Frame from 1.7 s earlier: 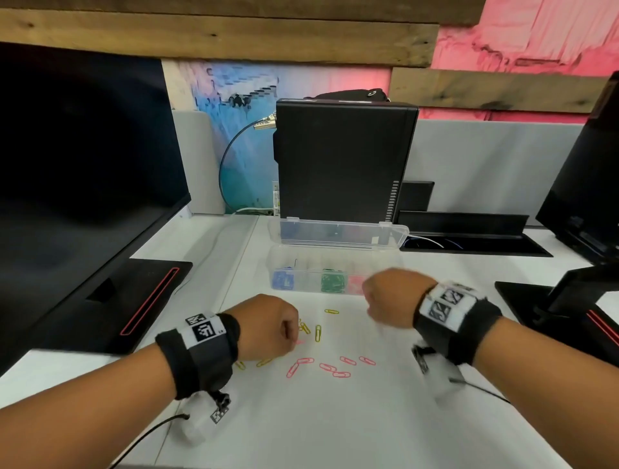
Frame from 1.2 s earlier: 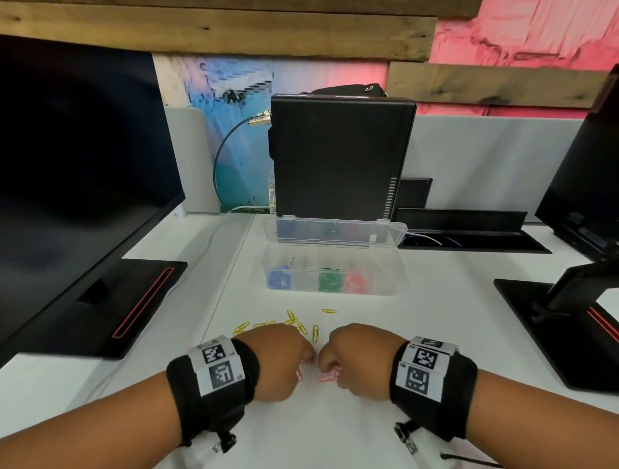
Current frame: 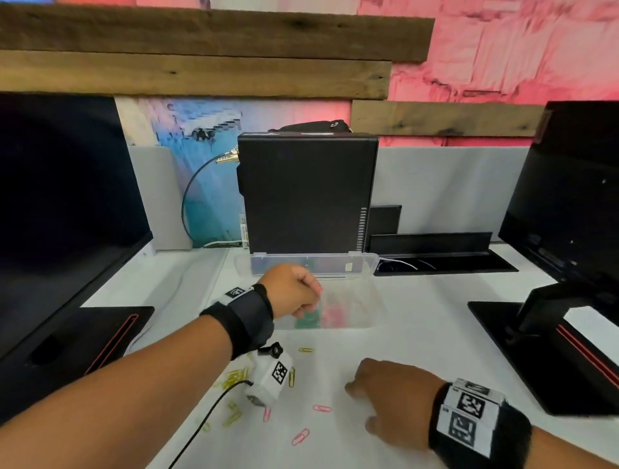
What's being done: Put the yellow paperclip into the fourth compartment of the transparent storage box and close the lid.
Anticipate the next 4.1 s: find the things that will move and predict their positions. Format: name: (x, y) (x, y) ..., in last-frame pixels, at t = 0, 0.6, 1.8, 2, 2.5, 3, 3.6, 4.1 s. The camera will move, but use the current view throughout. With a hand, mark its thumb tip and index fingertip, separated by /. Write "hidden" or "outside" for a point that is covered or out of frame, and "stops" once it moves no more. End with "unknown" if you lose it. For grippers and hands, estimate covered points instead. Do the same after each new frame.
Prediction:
transparent storage box with hinged lid: (324, 302) (324, 302) (324, 302) (324, 302) (307, 302) (303, 301) (260, 323) (263, 316)
pink paperclip: (301, 436) (301, 436) (293, 439) (289, 457) (289, 457) (279, 444) stops
pink paperclip: (267, 413) (267, 413) (298, 427) (297, 434) hidden hidden hidden hidden
left hand: (311, 298)/(317, 298) (309, 377)/(314, 361) (303, 445)/(300, 424) (285, 428)/(290, 431) (288, 426)/(294, 429) (297, 442)/(304, 421) (270, 435)/(287, 433) (288, 427)/(291, 417)
right hand: (368, 419)/(349, 391) (372, 353)/(367, 361) (353, 299)/(362, 294) (355, 300)/(366, 297) (339, 297)/(362, 298) (355, 297)/(362, 294) (332, 323)/(334, 299) (328, 314)/(326, 314)

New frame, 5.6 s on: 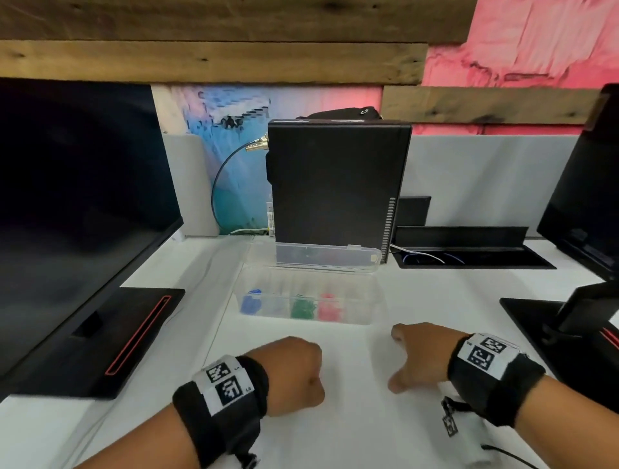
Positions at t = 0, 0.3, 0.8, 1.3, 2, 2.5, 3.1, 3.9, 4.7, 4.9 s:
bunch of yellow paperclips: (260, 362) (260, 362) (260, 362) (259, 365) (273, 385) (263, 353) (293, 303) (368, 302) stops
small bunch of yellow paperclips: hidden hidden hidden hidden hidden (279, 385) (279, 385) (279, 385) (279, 385) (259, 399)
small bunch of yellow paperclips: hidden hidden hidden hidden hidden (318, 402) (318, 402) (318, 402) (282, 397) (315, 400)
left hand: (316, 383)/(303, 382) (330, 280)/(328, 286) (261, 344)/(265, 330) (253, 388)/(267, 356) (272, 388)/(277, 380) (261, 358)/(262, 357) (294, 310)/(295, 308) (331, 295)/(339, 291) (255, 413)/(258, 358) (277, 436)/(270, 380)
right hand: (389, 390)/(394, 336) (391, 390)/(396, 345) (389, 387)/(393, 337) (375, 323)/(372, 303) (290, 371)/(281, 370) (326, 327)/(321, 320) (396, 302)/(400, 292) (396, 350)/(410, 324) (296, 416)/(273, 384) (316, 422)/(291, 384)

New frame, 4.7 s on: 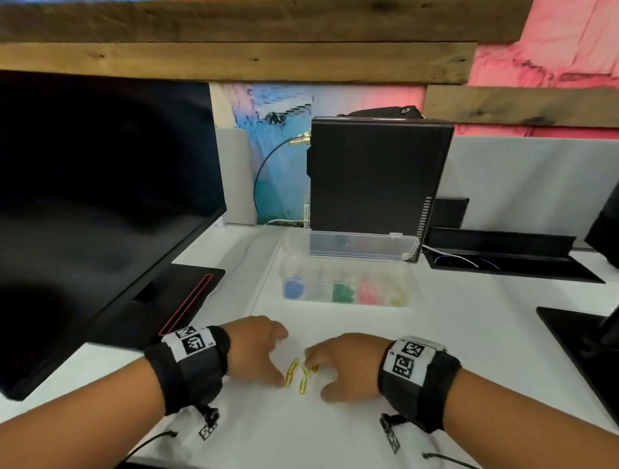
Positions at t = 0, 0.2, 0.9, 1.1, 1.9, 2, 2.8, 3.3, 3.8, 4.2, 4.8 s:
small bunch of yellow paperclips: (291, 372) (291, 367) (315, 370) (308, 368) (314, 368) (314, 368) (408, 273) hidden hidden hidden hidden
small bunch of yellow paperclips: (310, 369) (341, 376) (340, 372) (343, 371) (364, 335) hidden hidden hidden hidden hidden hidden
few yellow paperclips: hidden hidden hidden hidden (364, 375) (364, 375) (364, 375) (364, 375) (357, 381) (352, 385) (344, 392)
left hand: (286, 378)/(290, 332) (305, 401)/(300, 353) (327, 384)/(322, 366) (313, 376)/(317, 343) (311, 370)/(324, 372) (309, 363)/(325, 367) (402, 264)/(411, 270) (356, 411)/(351, 364) (324, 382)/(338, 386) (312, 388)/(326, 375) (313, 386)/(332, 369)
right hand: (323, 386)/(303, 357) (342, 394)/(320, 358) (339, 387)/(327, 366) (349, 384)/(345, 354) (376, 335)/(356, 339) (393, 293)/(376, 296) (437, 352)/(448, 327) (438, 354)/(448, 336) (367, 375)/(359, 375) (370, 365)/(357, 364) (337, 398)/(335, 382)

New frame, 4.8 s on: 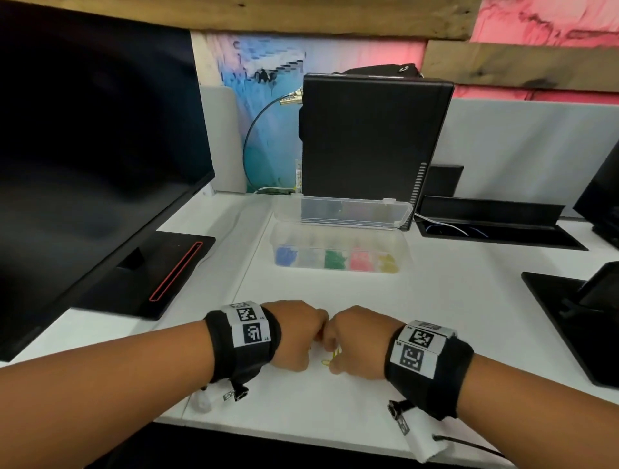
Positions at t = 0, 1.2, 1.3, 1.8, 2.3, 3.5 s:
transparent storage box with hinged lid: (338, 246) (338, 246) (338, 246) (338, 246) (356, 247) (336, 251)
few yellow paperclips: (335, 355) (411, 235) (400, 238) hidden hidden hidden
yellow paperclip: (327, 363) (358, 354) (358, 354) (376, 295) (391, 245) hidden
left hand: (304, 350)/(324, 334) (356, 352)/(363, 342) (358, 354)/(365, 347) (383, 242)/(387, 244) (372, 210)/(394, 199) (294, 246)/(307, 235)
right hand: (328, 360)/(326, 346) (416, 200)/(399, 219) (417, 193)/(400, 215) (425, 296)/(431, 290) (431, 314)/(432, 294) (390, 252)/(393, 251)

